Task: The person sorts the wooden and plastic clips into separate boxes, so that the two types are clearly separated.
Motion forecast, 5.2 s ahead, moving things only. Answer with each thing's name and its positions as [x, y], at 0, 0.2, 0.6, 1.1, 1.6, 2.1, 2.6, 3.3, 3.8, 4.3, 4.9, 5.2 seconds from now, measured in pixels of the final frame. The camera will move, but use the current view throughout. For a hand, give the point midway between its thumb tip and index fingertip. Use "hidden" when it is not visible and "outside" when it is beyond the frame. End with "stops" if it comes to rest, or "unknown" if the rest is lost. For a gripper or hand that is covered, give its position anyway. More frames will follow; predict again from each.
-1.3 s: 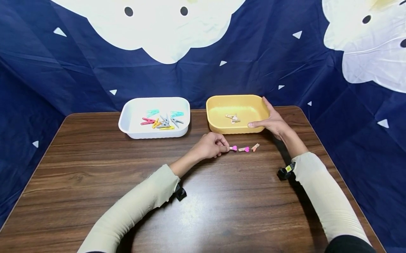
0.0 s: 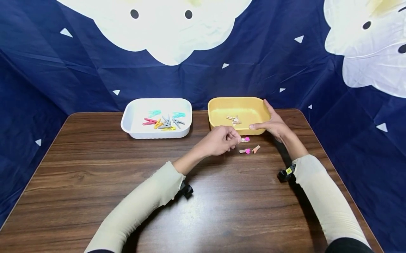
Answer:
wooden clip with pink heart: [245, 140] [247, 134] [246, 127] [243, 112] [241, 108] [238, 104] [242, 115] stops
left hand: [235, 142] [236, 137] [236, 129] [234, 116] [233, 111] [231, 105] [234, 108] [243, 121] [250, 137] [245, 152] [238, 156] [238, 154]

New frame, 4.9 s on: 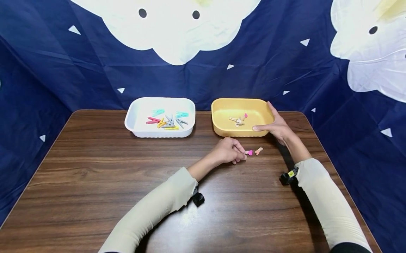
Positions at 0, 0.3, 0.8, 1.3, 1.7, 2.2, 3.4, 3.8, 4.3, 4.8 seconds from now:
wooden clip with pink heart: [248, 153] [248, 153] [248, 153] [249, 155] [250, 155] [249, 150] [243, 124] [242, 116] [240, 108] [238, 109]
left hand: [241, 157] [240, 155] [241, 156] [242, 157] [241, 156] [241, 152] [234, 126] [232, 117] [231, 110] [230, 106]

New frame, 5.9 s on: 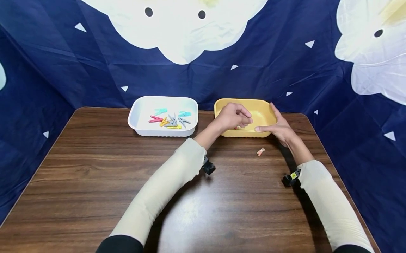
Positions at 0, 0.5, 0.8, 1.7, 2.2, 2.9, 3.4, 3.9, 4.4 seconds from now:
left hand: [247, 120] [256, 134] [257, 144] [254, 157] [256, 157] [254, 156] [254, 156] stops

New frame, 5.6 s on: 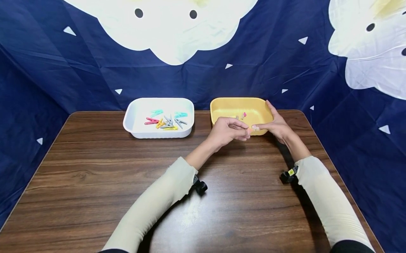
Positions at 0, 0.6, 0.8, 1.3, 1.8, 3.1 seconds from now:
peach wooden clip: [253, 130] [251, 115] [250, 112] hidden hidden hidden
left hand: [244, 131] [242, 116] [242, 113] [241, 110] [243, 114] [225, 107]

